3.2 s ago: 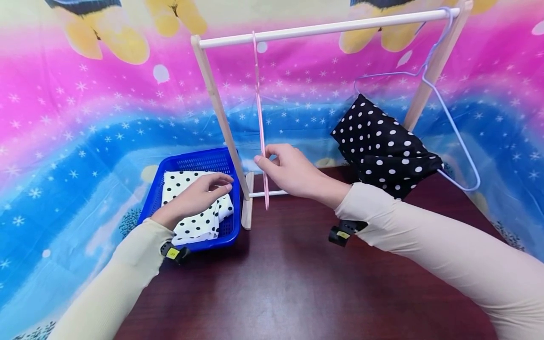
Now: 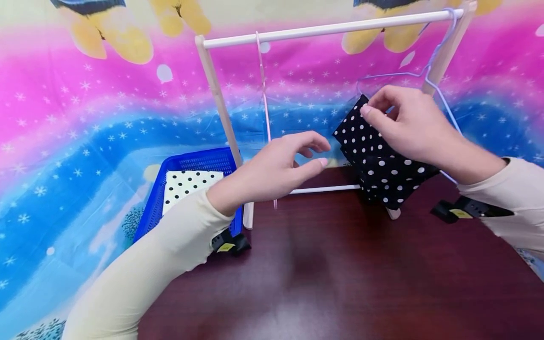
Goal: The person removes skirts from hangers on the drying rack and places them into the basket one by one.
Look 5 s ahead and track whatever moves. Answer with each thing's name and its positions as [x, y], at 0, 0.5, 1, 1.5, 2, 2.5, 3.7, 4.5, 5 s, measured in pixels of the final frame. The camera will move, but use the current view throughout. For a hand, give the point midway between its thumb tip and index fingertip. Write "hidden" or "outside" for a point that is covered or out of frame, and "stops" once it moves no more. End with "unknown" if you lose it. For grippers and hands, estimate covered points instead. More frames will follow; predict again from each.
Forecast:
black polka-dot skirt: [381, 159] [381, 159] [381, 159] [381, 159] [377, 157] [369, 153] [350, 153] [344, 153] [343, 144]
light blue wire hanger: [428, 81] [428, 81] [428, 81] [427, 82] [420, 85] [412, 84] [374, 87] [369, 87] [368, 87]
left hand: [332, 156] [364, 151] [382, 142] [370, 150] [359, 158] [357, 161] [351, 159] [348, 158] [359, 169]
right hand: [367, 109] [425, 70] [449, 73] [433, 87] [430, 96] [420, 98] [382, 100] [372, 104] [370, 103]

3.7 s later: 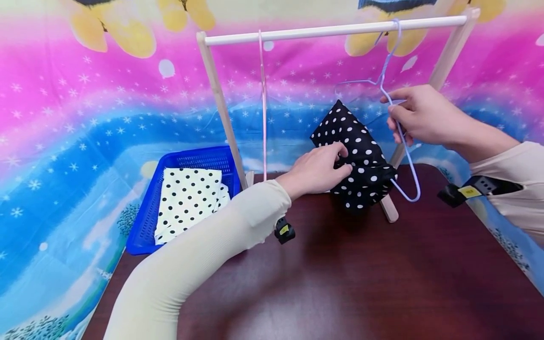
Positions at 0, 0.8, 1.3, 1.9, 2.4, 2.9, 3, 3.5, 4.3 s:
black polka-dot skirt: [357, 154] [351, 154] [349, 145] [346, 146] [344, 142] [341, 141] [338, 141] [325, 143] [311, 151]
left hand: [353, 160] [350, 159] [361, 170] [352, 173] [354, 170] [349, 163] [350, 162] [345, 165] [319, 179]
right hand: [385, 103] [376, 106] [374, 105] [368, 104] [365, 104] [367, 106] [369, 106] [372, 105] [377, 101]

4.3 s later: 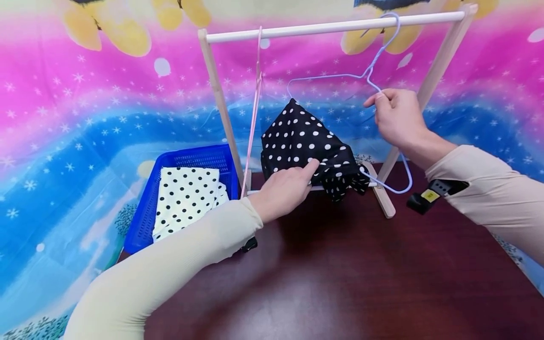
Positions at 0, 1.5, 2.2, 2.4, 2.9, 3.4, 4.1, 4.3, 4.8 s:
black polka-dot skirt: [308, 149] [313, 146] [315, 148] [315, 148] [325, 145] [329, 149] [333, 154] stops
light blue wire hanger: [369, 82] [376, 80] [377, 79] [378, 79] [380, 81] stops
left hand: [316, 176] [282, 180] [276, 184] [276, 186] [275, 186] [281, 192] [287, 199] stops
right hand: [373, 99] [382, 96] [384, 94] [384, 94] [385, 95] stops

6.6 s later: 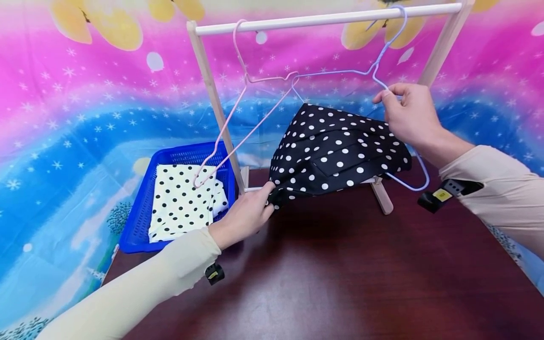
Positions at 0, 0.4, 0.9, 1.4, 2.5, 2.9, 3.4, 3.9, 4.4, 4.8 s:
black polka-dot skirt: [333, 153] [335, 154] [336, 156] [337, 157] [335, 157] [332, 156] [329, 156] [325, 153] [310, 151] [293, 154]
left hand: [276, 198] [279, 202] [283, 205] [285, 207] [275, 205] [270, 201] [264, 204] [255, 196] [241, 180] [237, 171]

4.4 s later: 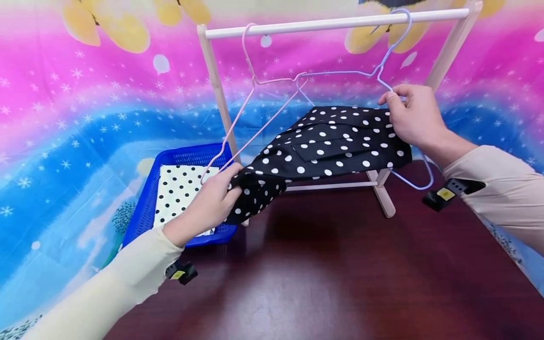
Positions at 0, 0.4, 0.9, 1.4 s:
black polka-dot skirt: [314, 153] [298, 155] [286, 153] hidden
left hand: [245, 181] [242, 172] [228, 158] unknown

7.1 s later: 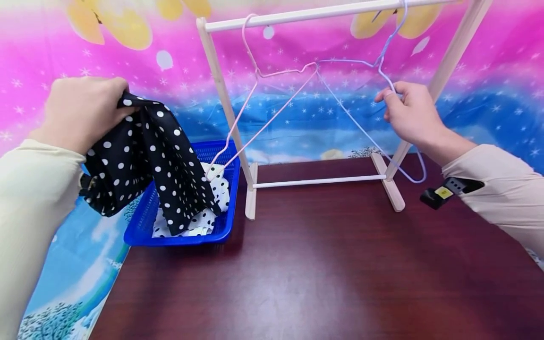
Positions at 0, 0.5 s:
black polka-dot skirt: [153, 156] [129, 151]
left hand: [127, 104] [99, 97]

